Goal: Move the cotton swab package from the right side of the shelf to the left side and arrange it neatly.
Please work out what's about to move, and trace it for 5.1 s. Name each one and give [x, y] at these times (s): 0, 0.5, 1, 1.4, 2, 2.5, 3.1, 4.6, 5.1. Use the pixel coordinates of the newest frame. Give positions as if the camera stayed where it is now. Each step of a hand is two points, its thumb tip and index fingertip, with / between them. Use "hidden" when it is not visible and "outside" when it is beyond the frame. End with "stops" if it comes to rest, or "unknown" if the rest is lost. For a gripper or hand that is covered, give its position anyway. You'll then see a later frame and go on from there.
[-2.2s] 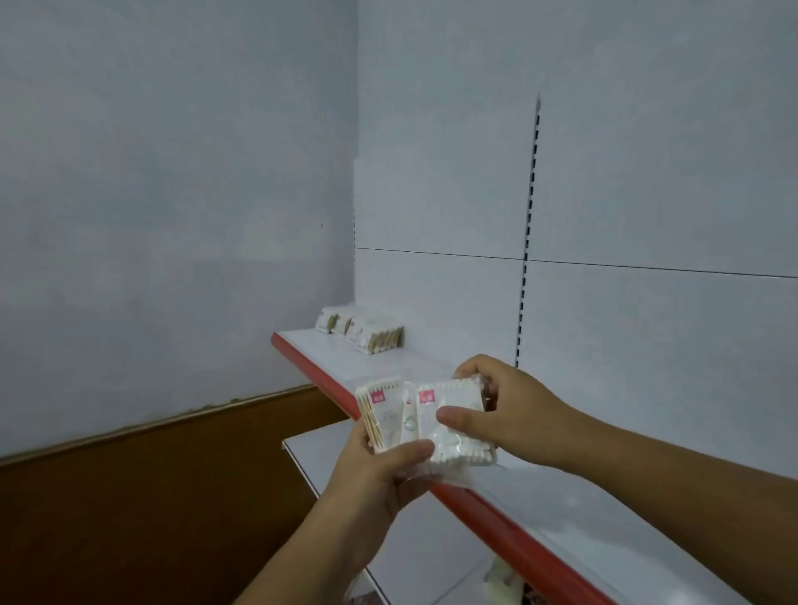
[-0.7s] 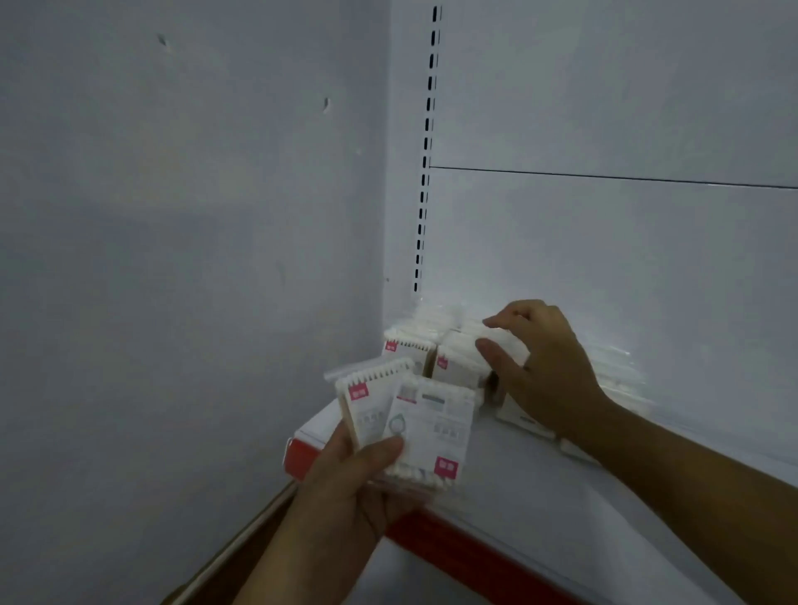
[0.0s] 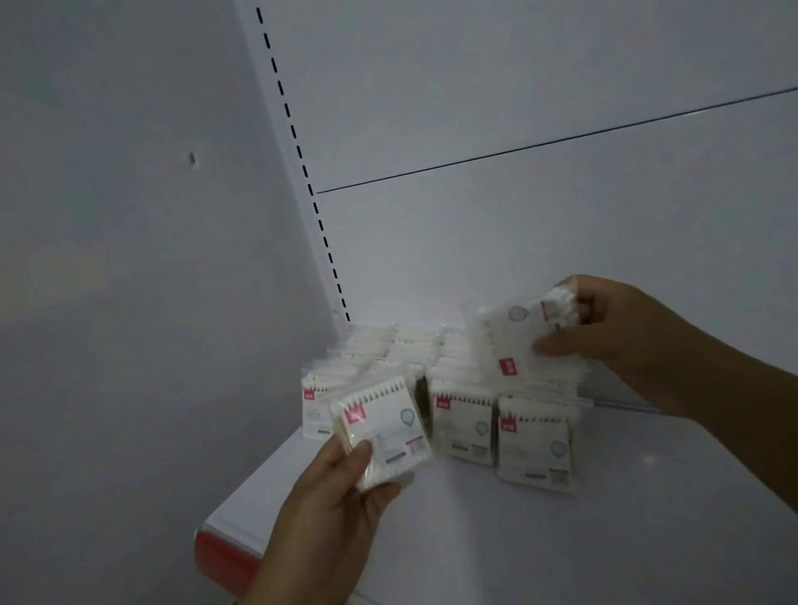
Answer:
cotton swab pack: [526, 337] [533, 349] [540, 435] [539, 463] [518, 454] [523, 464] hidden hidden hidden
cotton swab pack: [380, 430] [382, 413] [373, 414] [373, 414] [373, 414] hidden hidden hidden hidden
left hand: [374, 450]/[388, 408] [438, 465]/[424, 425] [484, 461]/[475, 364] [477, 462]/[471, 358] [483, 458]/[473, 353] [497, 408]/[506, 327] unknown
right hand: [531, 355]/[541, 320] [535, 371]/[525, 290] [516, 435]/[533, 387] [495, 456]/[492, 359] [480, 450]/[504, 362] [766, 478]/[775, 390] unknown

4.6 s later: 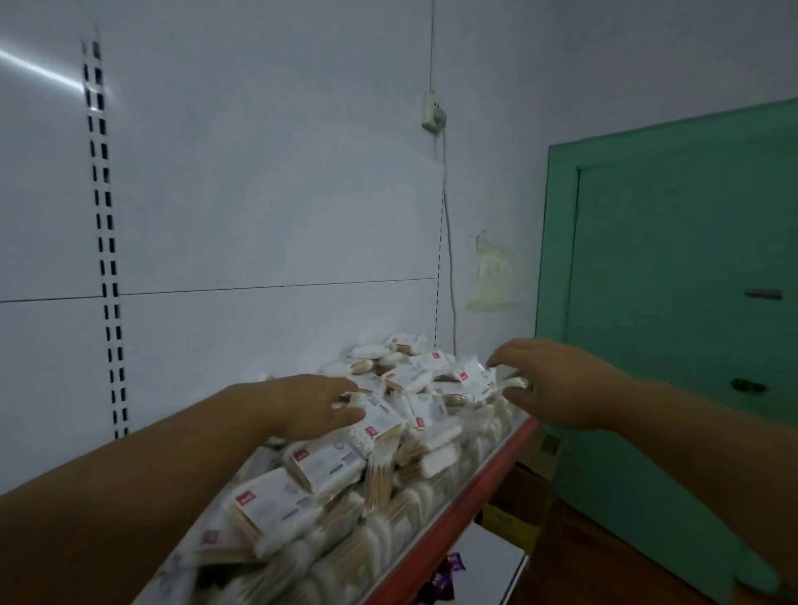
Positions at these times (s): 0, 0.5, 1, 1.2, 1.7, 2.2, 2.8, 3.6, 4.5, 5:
cotton swab pack: [474, 380] [468, 384] [434, 317] [376, 324] [402, 323] [334, 334] hidden hidden hidden hidden
cotton swab pack: hidden hidden hidden [433, 330] [435, 309] [371, 332] hidden hidden hidden hidden
cotton swab pack: hidden hidden hidden hidden hidden [425, 338] outside hidden hidden hidden
left hand: [366, 410]/[361, 387] [417, 354]/[410, 348] [447, 323]/[435, 321] [382, 331]/[384, 327] [410, 332]/[412, 331] [358, 337]/[333, 343] outside unknown
right hand: [499, 389]/[482, 359] [470, 383]/[459, 351] [438, 316]/[432, 301] [425, 362]/[416, 349] [413, 323]/[397, 289] [433, 337]/[424, 336] outside unknown

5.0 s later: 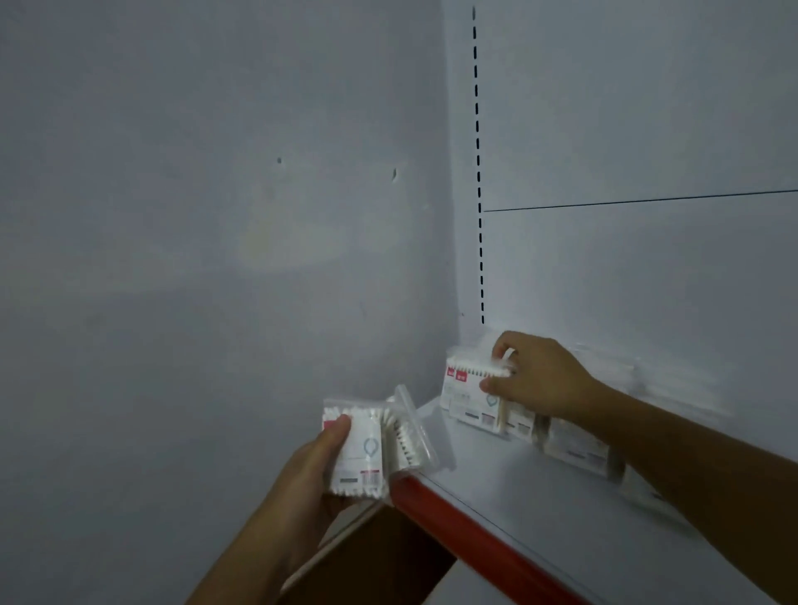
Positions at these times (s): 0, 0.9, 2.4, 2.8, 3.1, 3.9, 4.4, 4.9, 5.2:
cotton swab pack: [355, 449] [511, 405] [571, 445] [561, 437] hidden hidden hidden hidden hidden
cotton swab pack: [407, 437] [408, 370] [441, 393] [446, 389] hidden hidden hidden hidden hidden
cotton swab pack: [479, 394] [438, 371] hidden hidden hidden hidden hidden hidden hidden
left hand: [350, 422]/[382, 421] [425, 363]/[436, 367] [521, 421]/[521, 365] [529, 420]/[536, 376] outside unknown
right hand: [477, 382]/[493, 363] [505, 391]/[520, 377] [566, 433]/[586, 392] [590, 434]/[618, 373] outside unknown

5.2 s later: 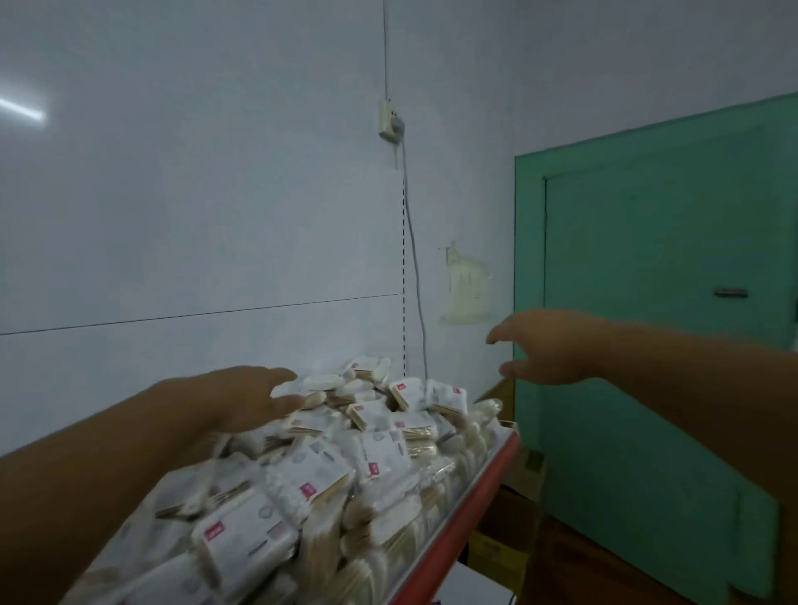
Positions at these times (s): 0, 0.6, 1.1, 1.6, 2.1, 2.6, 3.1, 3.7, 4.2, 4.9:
cotton swab pack: [448, 398] [441, 398] [376, 366] [356, 339] [263, 356] outside hidden hidden hidden hidden
cotton swab pack: [409, 394] [409, 394] [409, 394] [387, 335] [312, 348] [33, 500] hidden hidden hidden hidden
cotton swab pack: hidden hidden hidden hidden [376, 352] [87, 416] hidden hidden hidden hidden
left hand: [305, 395]/[298, 370] [403, 378]/[401, 379] [385, 362]/[387, 358] [399, 329]/[386, 335] [326, 346]/[299, 349] [23, 438]/[13, 432] unknown
right hand: [492, 361]/[479, 331] [445, 412]/[434, 379] [417, 374]/[396, 344] [401, 357]/[386, 322] [370, 358]/[370, 337] [121, 440]/[68, 294] unknown

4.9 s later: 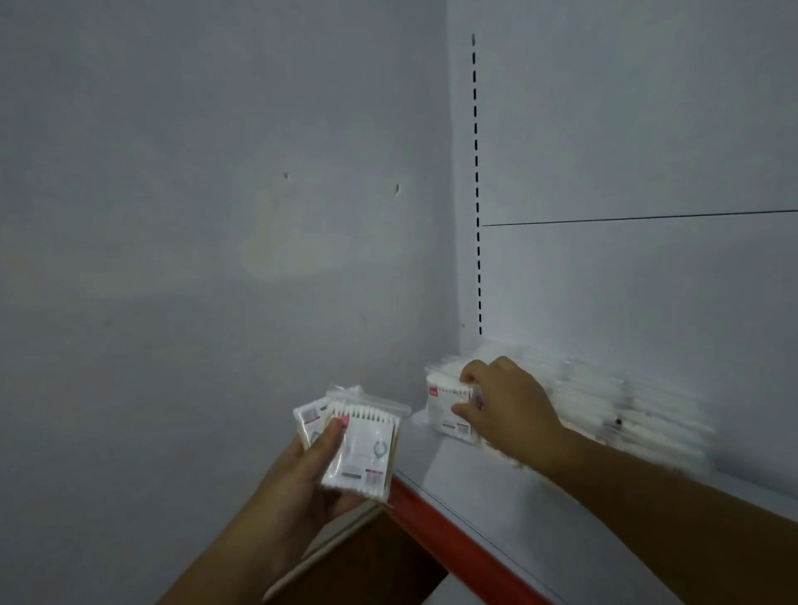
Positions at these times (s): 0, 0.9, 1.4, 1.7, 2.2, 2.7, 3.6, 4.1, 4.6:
cotton swab pack: [322, 420] [397, 380] [400, 403] [402, 406] [397, 404] [384, 409] [400, 410] [416, 412] [427, 420]
cotton swab pack: [364, 452] [483, 425] [484, 429] [485, 431] stops
cotton swab pack: [453, 405] [424, 395] [408, 390] [408, 390] [408, 390] [408, 390] hidden hidden hidden
left hand: [344, 424]/[363, 408] [426, 377]/[433, 383] [441, 393]/[444, 399] [444, 423]/[436, 391] [433, 408]/[434, 371] [425, 415]/[408, 395] [433, 438]/[422, 368] [444, 443]/[444, 372] [496, 348]/[492, 304]
right hand: [447, 399]/[458, 373] [492, 438]/[510, 408] [432, 441]/[462, 403] [431, 443]/[460, 420] [449, 455]/[455, 456] [453, 455]/[451, 461] [428, 411]/[436, 387] [433, 411]/[454, 363] outside

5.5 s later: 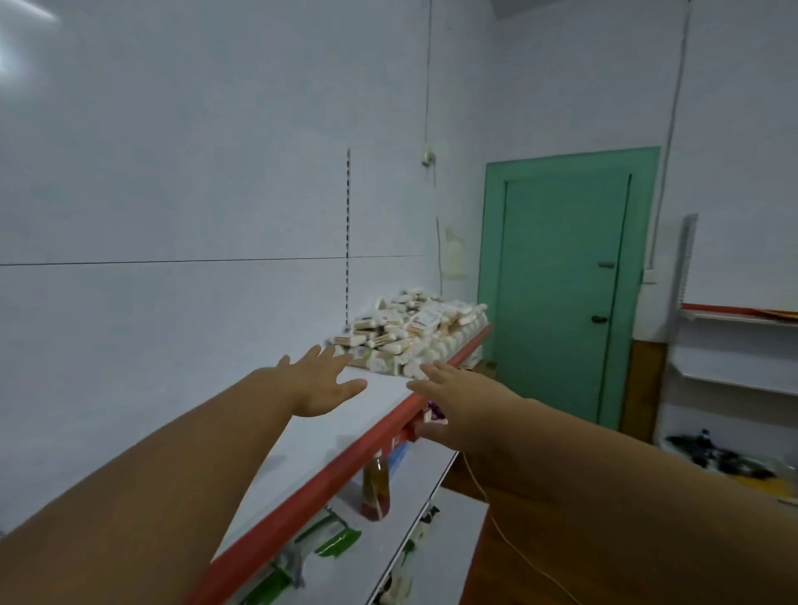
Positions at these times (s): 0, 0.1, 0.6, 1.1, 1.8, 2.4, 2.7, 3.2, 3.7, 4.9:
cotton swab pack: hidden hidden hidden hidden hidden [413, 275] [395, 280] [399, 283] [393, 280] [231, 541]
cotton swab pack: hidden hidden hidden hidden hidden hidden [410, 294] [408, 286] [398, 288] [248, 527]
cotton swab pack: hidden hidden hidden hidden hidden hidden hidden hidden [430, 276] [250, 474]
left hand: [362, 379]/[349, 351] [375, 366]/[363, 343] [421, 335]/[412, 322] [439, 312]/[428, 304] [423, 288]/[412, 290] [413, 265]/[409, 279] [396, 273]/[393, 276] [407, 282]/[396, 286] [402, 280]/[389, 284] [262, 473]/[193, 508]
right hand: [411, 424]/[402, 373] [421, 397]/[413, 354] [465, 358]/[456, 332] [489, 318]/[481, 305] [453, 288]/[449, 280] [420, 281]/[415, 270] [412, 294]/[398, 287] [418, 285]/[412, 278] [436, 284]/[424, 274] [277, 449]/[228, 423]

